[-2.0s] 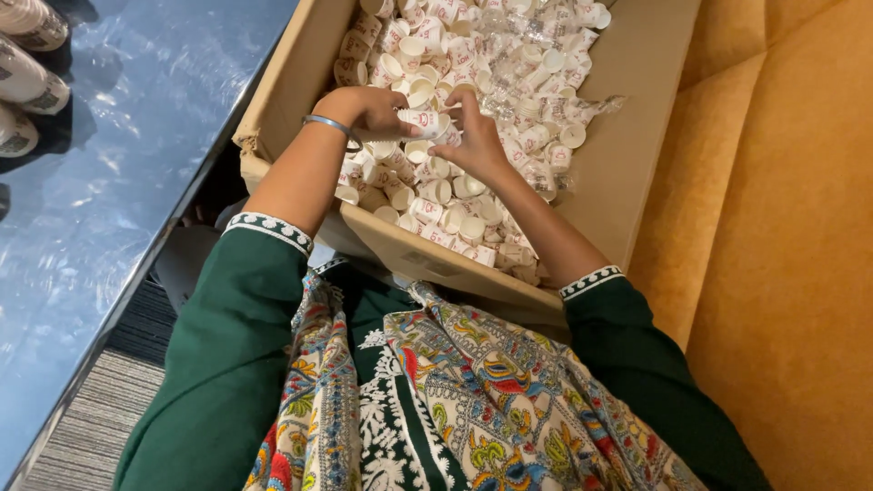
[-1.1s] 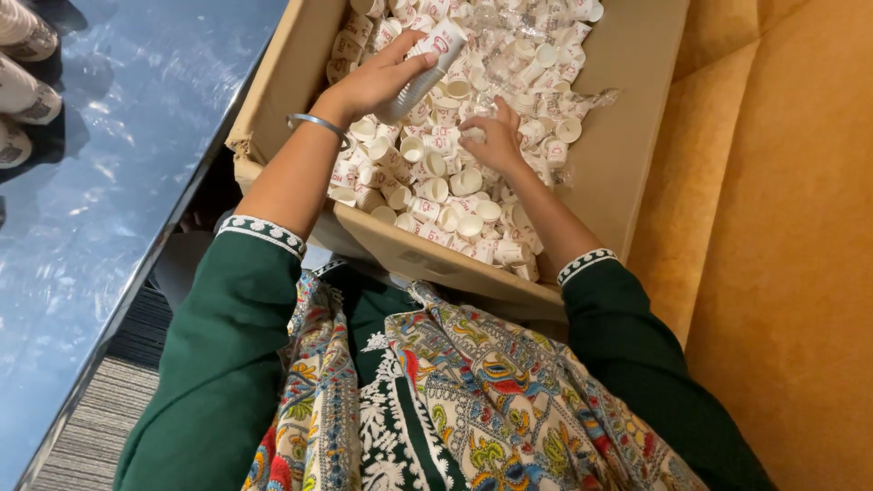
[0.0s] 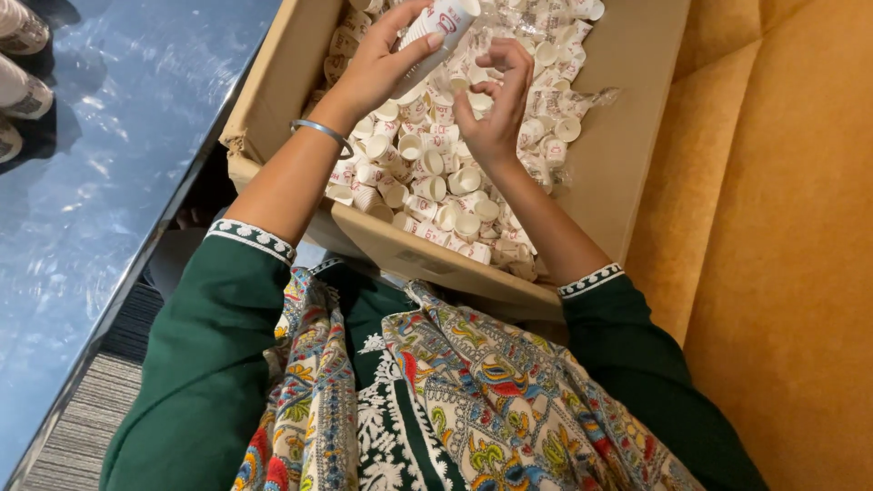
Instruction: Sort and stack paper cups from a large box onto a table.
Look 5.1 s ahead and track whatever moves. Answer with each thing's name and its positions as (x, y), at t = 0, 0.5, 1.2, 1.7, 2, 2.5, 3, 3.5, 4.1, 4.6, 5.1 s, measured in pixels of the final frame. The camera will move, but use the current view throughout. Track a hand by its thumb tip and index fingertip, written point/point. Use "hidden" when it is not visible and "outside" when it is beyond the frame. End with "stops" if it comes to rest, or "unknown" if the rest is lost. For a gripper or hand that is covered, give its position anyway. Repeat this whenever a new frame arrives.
tall stack of paper cups: (431, 44) (453, 69) (476, 57) (442, 98) (443, 102) (440, 111) (438, 98) (441, 78) (437, 60) (427, 59) (475, 46)
clear printed plastic sleeve: hidden hidden (416, 19) (423, 15) (440, 19) (448, 38) (443, 45) (446, 43) (426, 37) (424, 37) (475, 55)
left hand: (437, 45)/(441, 17) (455, 72)/(459, 46) (396, 24)/(370, 9) (394, 37)/(390, 3) (409, 49)/outside (434, 47)/outside (436, 52)/(434, 26) (443, 55)/(440, 5) (438, 38)/outside (442, 26)/(423, 21) (492, 81)/(505, 84)
right hand: (455, 96)/(483, 55) (404, 115)/(496, 30) (435, 105)/(525, 5) (441, 156)/(462, 22) (439, 156)/(460, 35) (420, 169)/(453, 44) (417, 164)/(452, 44) (420, 138)/(468, 33) (434, 103)/(464, 51) (444, 94)/(468, 70) (492, 73)/(507, 64)

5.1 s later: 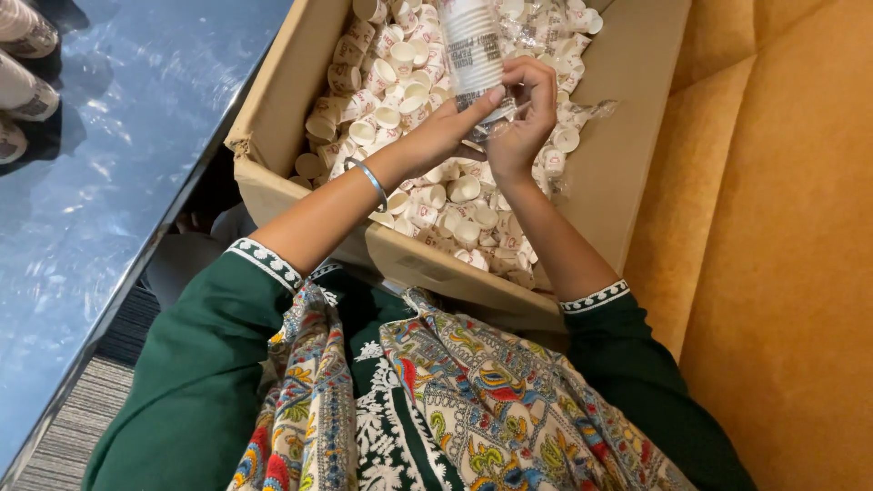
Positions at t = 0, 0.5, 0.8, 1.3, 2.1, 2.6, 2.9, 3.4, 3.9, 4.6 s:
tall stack of paper cups: (475, 57) (437, 60) (450, 50) (468, 36) (493, 66) (499, 64) (487, 53) (493, 57) (487, 58) (470, 73)
clear printed plastic sleeve: (475, 65) (448, 74) (460, 72) (479, 64) (484, 77) (496, 66) (487, 53) (493, 57) (487, 58) (472, 72)
left hand: (492, 92)/(504, 95) (462, 32)/(453, 34) (479, 61)/(476, 64) (485, 72)/(492, 78) (488, 77)/(474, 94) (467, 109)/(470, 65) (425, 67)/(420, 47) (419, 61)/(434, 50) (424, 63)/(435, 53) (431, 44)/(382, 6)
right hand: (492, 84)/(506, 75) (470, 92)/(496, 80) (481, 92)/(497, 87) (501, 86)/(516, 85) (518, 56)/(528, 43) (517, 59)/(559, 38) (497, 63)/(567, 30) (491, 68)/(569, 32) (483, 73)/(562, 34) (457, 92)/(522, 47)

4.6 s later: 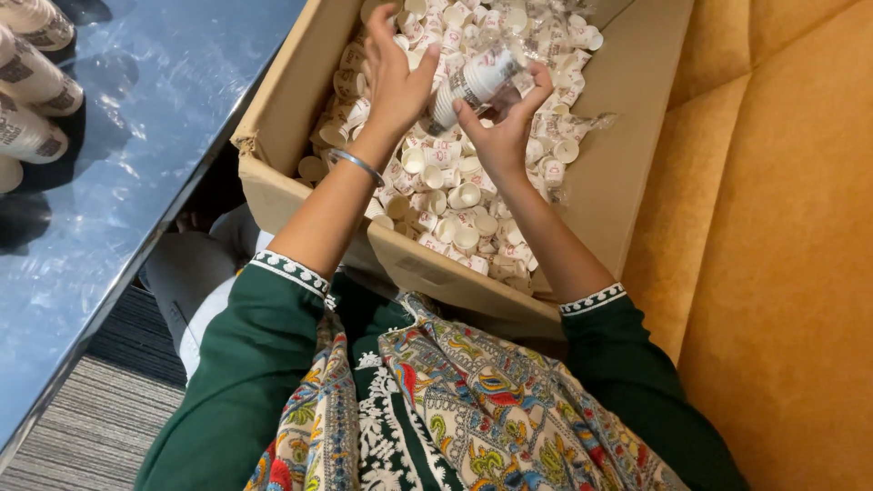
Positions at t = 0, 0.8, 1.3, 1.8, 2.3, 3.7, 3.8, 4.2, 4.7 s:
tall stack of paper cups: (472, 87) outside outside outside outside stops
clear printed plastic sleeve: (475, 86) outside outside outside outside stops
left hand: (436, 57)/(390, 20) outside outside outside outside (374, 117)/(358, 95) (374, 117)/(359, 97) (370, 117)/(358, 100) (370, 100)/(353, 76)
right hand: (460, 103)/(524, 62) (438, 125)/(457, 90) (419, 123)/(433, 87) (419, 133)/(431, 96) (422, 132)/(435, 94) (469, 187)/(473, 173) (468, 189)/(471, 176) (431, 192)/(437, 166) (384, 106)/(397, 77)

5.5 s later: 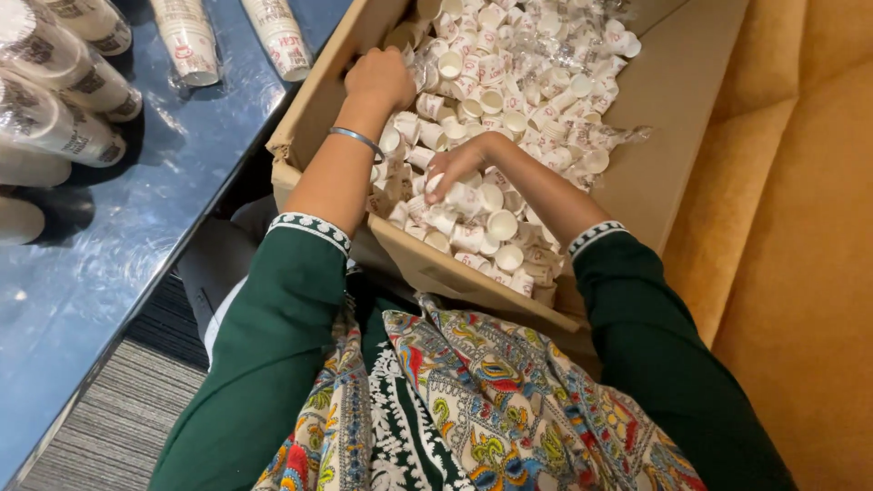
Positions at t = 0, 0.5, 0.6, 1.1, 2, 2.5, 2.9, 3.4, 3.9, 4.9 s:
left hand: (405, 76)/(391, 63) (415, 43)/(393, 43) (416, 44)/(393, 44) (423, 42)/(400, 42) (429, 40)/(405, 37) (425, 41)/(400, 37) (423, 42)/(399, 34) (422, 43)/(398, 38) (444, 55)/(421, 50) (458, 56)/(446, 36)
right hand: (432, 197)/(426, 197) (365, 114)/(357, 110) (358, 130)/(352, 128) (431, 214)/(436, 214) (414, 123)/(398, 114) (508, 97)/(504, 95) (386, 102)/(374, 75) (415, 122)/(400, 108) (451, 138)/(459, 90) (388, 173)/(379, 156)

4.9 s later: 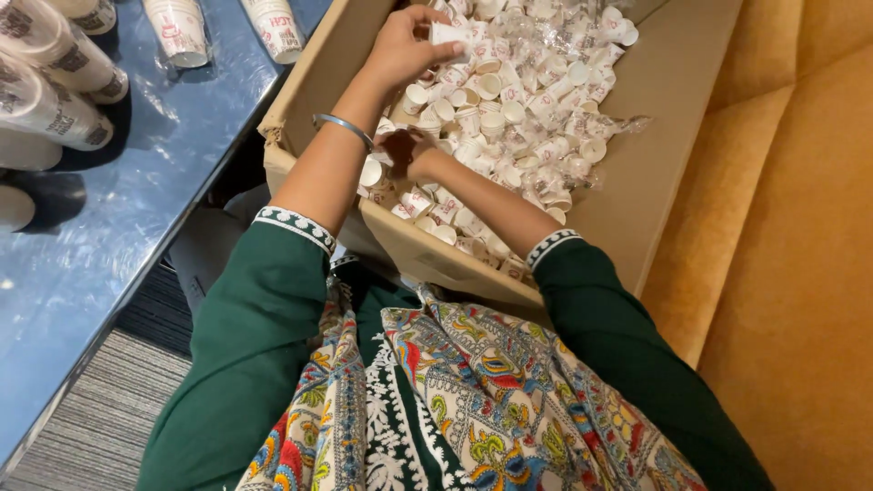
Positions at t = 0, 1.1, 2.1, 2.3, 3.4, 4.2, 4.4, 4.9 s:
short stack of paper cups: (452, 40) (456, 80) (488, 86) (483, 74) (491, 85) (481, 81) (482, 89) (468, 69)
white paper cup: hidden hidden hidden hidden hidden (471, 127) (509, 90) hidden
left hand: (460, 47)/(448, 25) (466, 84)/(445, 61) (487, 86)/(484, 73) (484, 77)/(479, 62) (488, 86)/(491, 70) (486, 80)/(478, 70) (486, 90)/(481, 76) (473, 73)/(460, 53)
right hand: (387, 167)/(377, 149) (481, 152)/(487, 124) (508, 94)/(509, 72) (504, 111)/(496, 91) (521, 93)/(512, 82) (482, 128)/(483, 108) (531, 86)/(529, 75) (465, 122)/(463, 102)

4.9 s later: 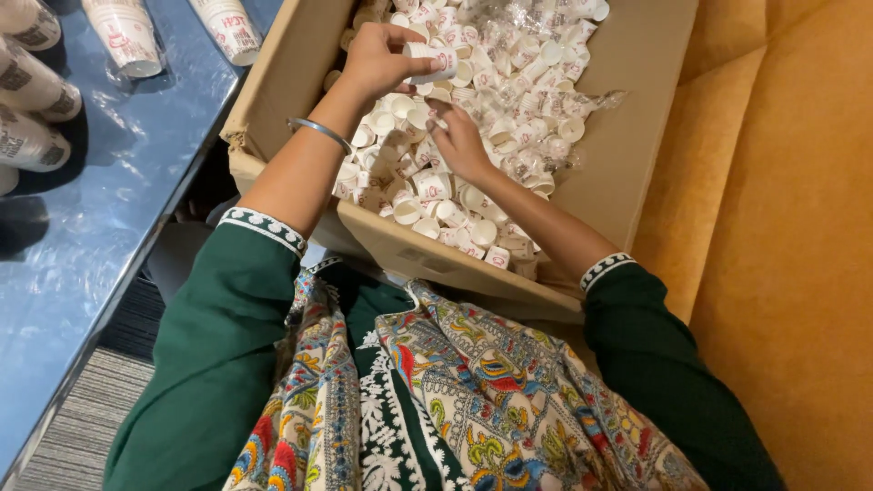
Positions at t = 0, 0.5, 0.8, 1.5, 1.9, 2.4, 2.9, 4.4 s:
short stack of paper cups: (431, 63) (424, 74) (433, 87) (444, 94) (448, 94) (453, 97) (442, 93) (448, 99)
white paper cup: (436, 120) (448, 106) (459, 87) hidden hidden hidden hidden hidden
left hand: (436, 66)/(422, 47) (429, 76)/(420, 61) (438, 88)/(438, 73) (444, 97)/(447, 82) (447, 99)/(451, 82) (447, 99)/(453, 80) (439, 95)/(448, 81) (443, 103)/(447, 88)
right hand: (434, 117)/(431, 96) (433, 120)/(432, 106) (456, 93)/(473, 52) (486, 168)/(486, 152) (466, 124)/(487, 84) (498, 80)/(482, 67) (471, 172)/(468, 164) (484, 101)/(482, 99)

